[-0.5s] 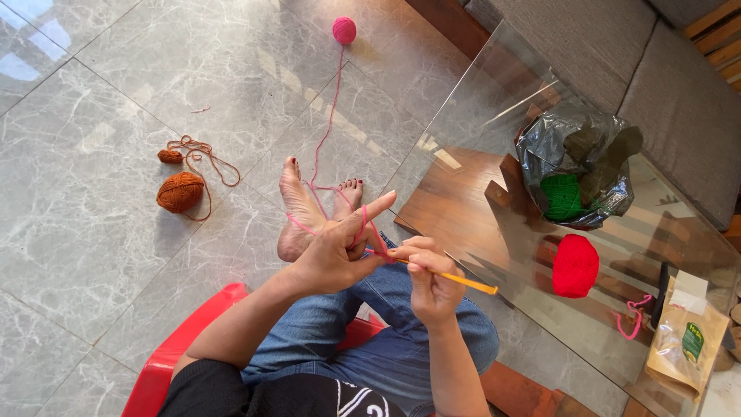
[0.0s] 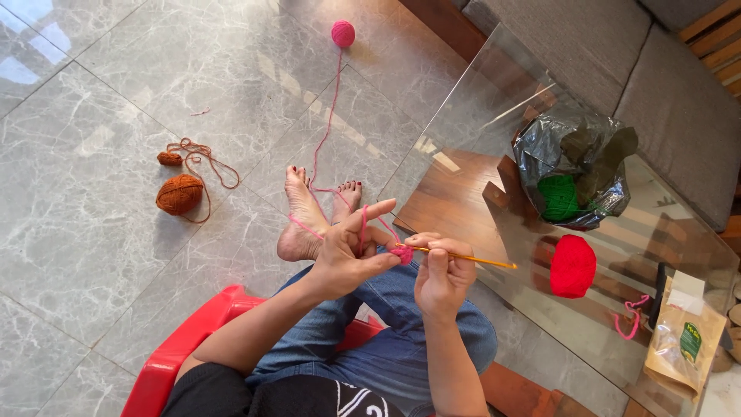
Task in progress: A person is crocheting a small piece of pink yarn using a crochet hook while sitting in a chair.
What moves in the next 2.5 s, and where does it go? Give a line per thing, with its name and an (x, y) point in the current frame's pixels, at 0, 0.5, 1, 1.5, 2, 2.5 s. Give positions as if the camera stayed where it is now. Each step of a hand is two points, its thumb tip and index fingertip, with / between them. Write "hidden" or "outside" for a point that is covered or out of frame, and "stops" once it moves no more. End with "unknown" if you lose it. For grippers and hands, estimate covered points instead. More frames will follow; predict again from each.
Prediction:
orange crochet hook: (460, 256) (449, 243) (455, 256) (433, 294) (423, 310) (454, 309)
small pink crochet piece: (401, 254) (399, 262) (395, 264) (392, 254) (408, 250) (406, 270)
left hand: (399, 261)/(393, 200) (395, 273)/(373, 176) (392, 271)/(380, 177) (385, 254)/(381, 195) (409, 257)/(382, 197) (401, 279)/(389, 188)
right hand: (437, 250)/(431, 248) (442, 245)/(433, 246) (435, 257)/(429, 254) (405, 270)/(406, 264) (405, 272)/(410, 267) (427, 292)/(423, 278)

